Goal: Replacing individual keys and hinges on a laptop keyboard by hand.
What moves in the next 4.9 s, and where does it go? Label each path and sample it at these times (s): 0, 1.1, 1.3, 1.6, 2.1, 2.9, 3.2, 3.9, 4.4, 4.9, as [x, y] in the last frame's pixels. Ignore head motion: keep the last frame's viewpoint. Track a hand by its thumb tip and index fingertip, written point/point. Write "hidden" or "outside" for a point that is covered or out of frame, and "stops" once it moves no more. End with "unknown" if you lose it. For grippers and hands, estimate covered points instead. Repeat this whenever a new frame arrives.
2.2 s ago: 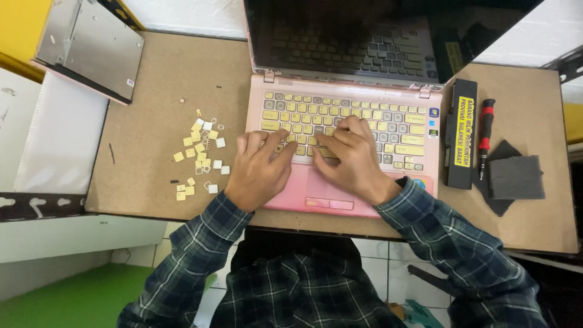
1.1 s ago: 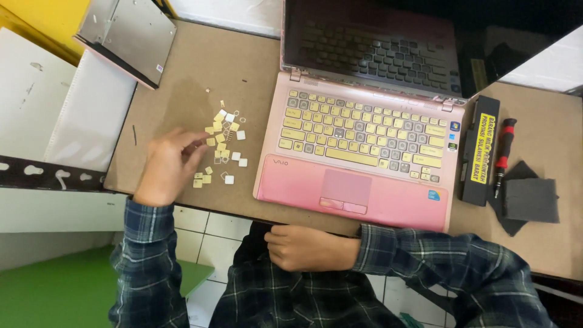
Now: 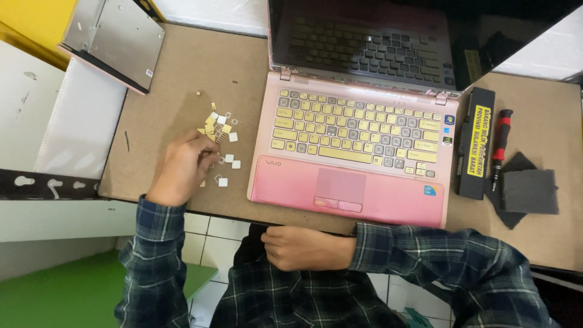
small yellow keycap: [217, 154] [302, 170] [298, 168] [293, 162] [341, 148] [388, 131] [385, 131] [386, 136] hidden hidden
left hand: [215, 156]/[215, 157] [302, 177]/[303, 170] [297, 170]/[297, 169] [295, 168]/[292, 161] [340, 153]/[345, 143] [391, 131]/[396, 137] [388, 133]/[390, 141] [383, 148]/[386, 149] [383, 144]/[382, 148] [386, 144]/[376, 161]
right hand: [274, 247]/[288, 250] [276, 248]/[286, 247] [275, 248]/[286, 248] [275, 248]/[288, 248] [277, 247]/[284, 245] [278, 247]/[282, 243] [277, 245]/[281, 244] [279, 246]/[281, 243] [281, 242]/[280, 243] [283, 238]/[282, 239]

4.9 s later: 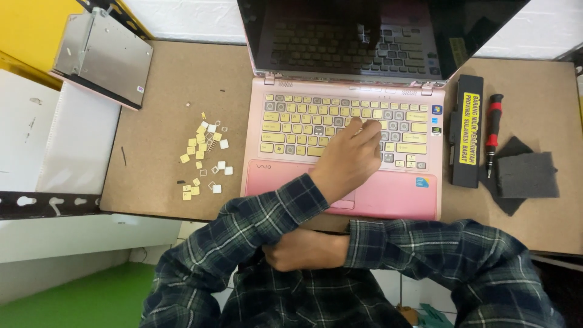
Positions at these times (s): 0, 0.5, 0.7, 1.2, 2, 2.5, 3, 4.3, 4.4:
small yellow keycap: [200, 155] [200, 155] [200, 155] [200, 155] [200, 155] [200, 155] [201, 154] [234, 170] [234, 169]
left hand: [370, 137]/[362, 156] [369, 137]/[361, 159] [365, 137]/[361, 155] [253, 120]/[288, 93] [198, 155]/[199, 143] [193, 151]/[197, 141] [203, 160]/[202, 148] [229, 174]/[230, 160] [229, 173]/[230, 161]
right hand: [277, 239]/[277, 239] [277, 242]/[275, 243] [277, 243]/[273, 244] [273, 251]/[283, 251] [271, 248]/[285, 248] [270, 247]/[285, 248] [271, 247]/[285, 247] [273, 250]/[267, 248] [273, 249]/[268, 247]

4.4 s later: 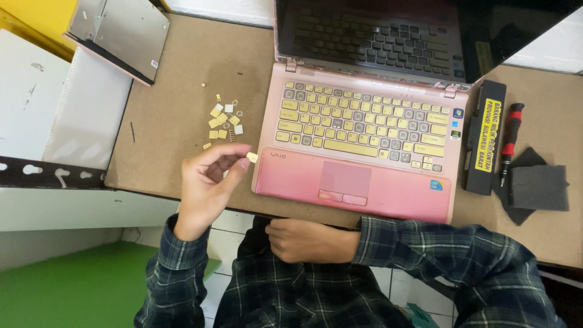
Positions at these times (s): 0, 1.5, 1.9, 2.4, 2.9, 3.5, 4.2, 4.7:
small yellow keycap: [252, 157] [257, 158] [259, 158] [268, 160] [282, 167] [282, 169] stops
left hand: [248, 160]/[250, 148] [254, 163]/[257, 149] [258, 163]/[262, 149] [265, 167]/[271, 154] [280, 172]/[284, 168] [282, 173]/[283, 173] [280, 175]/[280, 167] [283, 173]/[284, 167]

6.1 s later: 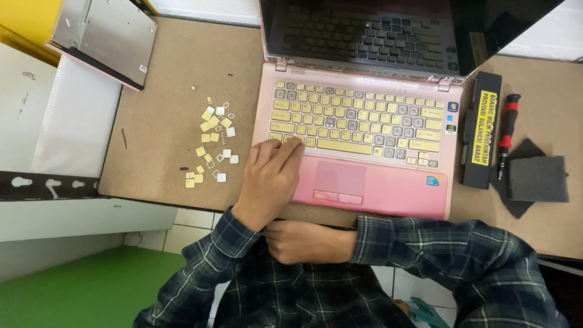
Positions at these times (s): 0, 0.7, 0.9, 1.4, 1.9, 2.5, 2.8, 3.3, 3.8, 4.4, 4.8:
left hand: [291, 160]/[301, 148] [291, 157]/[303, 143] [293, 157]/[304, 145] [291, 160]/[302, 145] [291, 160]/[301, 147] [292, 155]/[302, 145] [295, 146]/[296, 140] [294, 147]/[297, 141] [298, 145]/[298, 140] [298, 145]/[299, 142] [283, 138]/[286, 132]

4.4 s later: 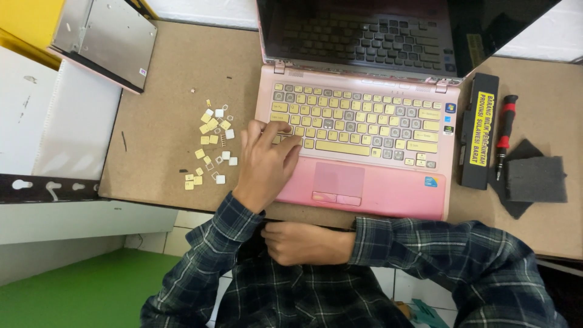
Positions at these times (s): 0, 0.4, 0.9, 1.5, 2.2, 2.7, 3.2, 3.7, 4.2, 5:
left hand: [296, 147]/[297, 143] [280, 140]/[283, 134] [295, 153]/[298, 147] [297, 154]/[298, 148] [296, 155]/[299, 147] [199, 133]/[201, 122] [213, 132]/[204, 119] [301, 174]/[292, 146] [297, 171]/[290, 145] [290, 164]/[282, 141]

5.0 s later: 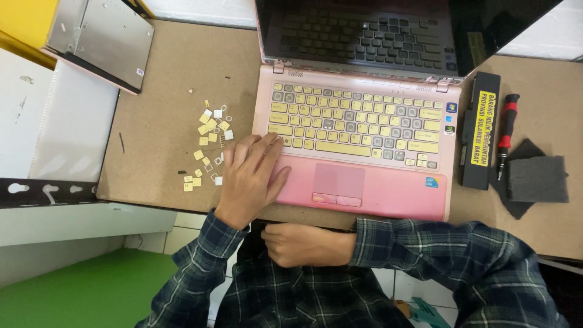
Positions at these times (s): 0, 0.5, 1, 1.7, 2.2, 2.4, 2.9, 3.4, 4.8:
left hand: [290, 166]/[282, 142] [293, 169]/[288, 144] [292, 169]/[288, 144] [295, 169]/[290, 143] [289, 169]/[286, 144] [293, 171]/[288, 147] [293, 171]/[289, 146] [292, 170]/[289, 147] [216, 127]/[209, 113]

